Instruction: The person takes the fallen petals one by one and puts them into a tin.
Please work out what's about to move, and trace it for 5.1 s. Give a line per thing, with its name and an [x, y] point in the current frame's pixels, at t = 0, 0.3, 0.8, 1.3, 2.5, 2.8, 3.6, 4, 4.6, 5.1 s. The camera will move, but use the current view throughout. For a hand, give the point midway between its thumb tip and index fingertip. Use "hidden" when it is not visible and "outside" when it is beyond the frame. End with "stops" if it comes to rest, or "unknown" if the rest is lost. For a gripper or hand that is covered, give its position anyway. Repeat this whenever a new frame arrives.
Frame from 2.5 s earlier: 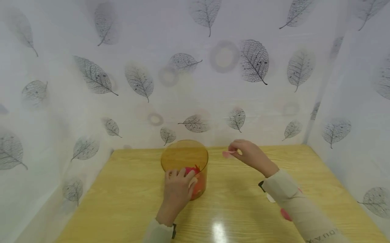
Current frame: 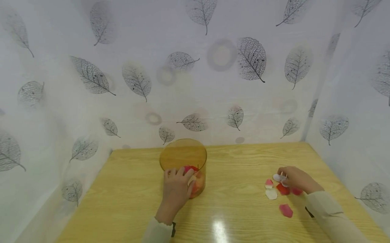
pale lavender-white petal: [277, 178] [280, 177] [268, 162] [205, 152] hidden hidden hidden hidden hidden hidden
small pink and cream petal: [269, 184] [269, 184] [269, 184] [269, 184] [269, 184] [269, 184] [269, 183] [269, 182] [248, 156] [188, 156]
right hand: [281, 181] [283, 180] [268, 165] [202, 155] [244, 163] [263, 173] [267, 188] [267, 185] [246, 159] [188, 158]

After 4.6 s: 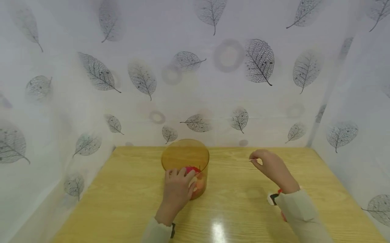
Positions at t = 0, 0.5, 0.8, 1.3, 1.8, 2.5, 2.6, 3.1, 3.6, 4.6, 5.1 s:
small pink and cream petal: [252, 160] [191, 157] [187, 160] [188, 161] [191, 161] hidden hidden hidden hidden hidden hidden
curled pink petal with a pale edge: [284, 184] [284, 184] [284, 184] [284, 184] [284, 184] [284, 184] [284, 184] [284, 184] [283, 182] [263, 158] [208, 142]
right hand: [250, 163] [190, 159] [186, 161] [185, 162] [186, 162] [216, 154] [229, 157] [285, 182] [282, 183] [262, 161] [207, 144]

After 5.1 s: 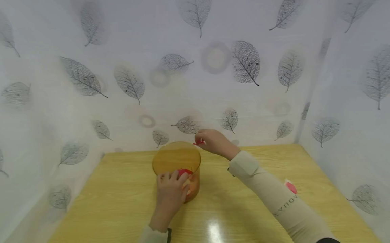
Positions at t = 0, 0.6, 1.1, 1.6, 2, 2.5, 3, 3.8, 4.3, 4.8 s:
curled pink petal with a pale edge: [199, 143] [178, 160] hidden hidden hidden hidden hidden hidden hidden hidden
round white petal: [265, 196] [265, 196] [265, 196] [265, 196] [265, 196] [265, 196] [265, 195] [249, 169] [199, 144] [179, 158]
right hand: [198, 145] [178, 162] [176, 163] [177, 159] [214, 153] [261, 186] [262, 197] [247, 170] [194, 147] [175, 160]

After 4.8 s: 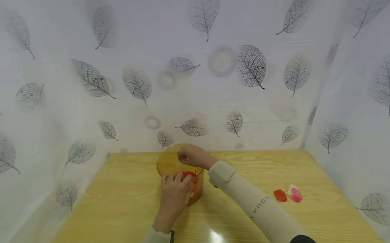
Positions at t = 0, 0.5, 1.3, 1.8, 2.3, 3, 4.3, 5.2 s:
red petal: [280, 195] [280, 195] [280, 195] [280, 195] [280, 192] [283, 197] [276, 191] [275, 187]
right hand: [180, 161] [180, 162] [223, 162] [273, 189] [278, 194] [280, 195] [278, 187] [275, 186]

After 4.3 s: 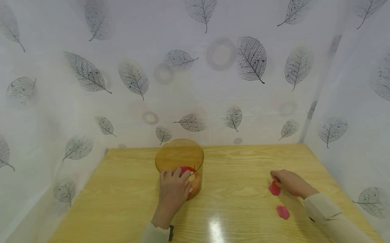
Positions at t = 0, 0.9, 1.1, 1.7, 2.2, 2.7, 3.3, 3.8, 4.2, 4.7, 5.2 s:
red petal: [275, 186] [273, 182] [274, 180] [270, 166] [252, 161] [241, 163] stops
deep magenta petal: [274, 191] [271, 188] [273, 186] [274, 179] stops
right hand: [277, 182] [274, 181] [275, 179] [270, 164] [252, 159] [242, 153] [196, 150] [191, 154] [216, 152] [235, 160] [239, 163]

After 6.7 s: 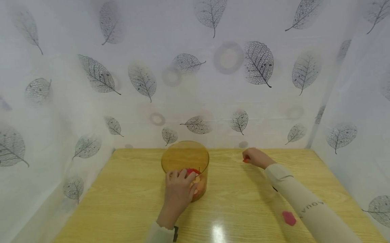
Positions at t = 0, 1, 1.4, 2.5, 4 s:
red petal: [246, 160] [198, 164] [189, 168] stops
deep magenta petal: [280, 183] [280, 183] [280, 183] [279, 183] [207, 152]
right hand: [245, 161] [200, 157] [209, 157] [279, 184] [208, 155]

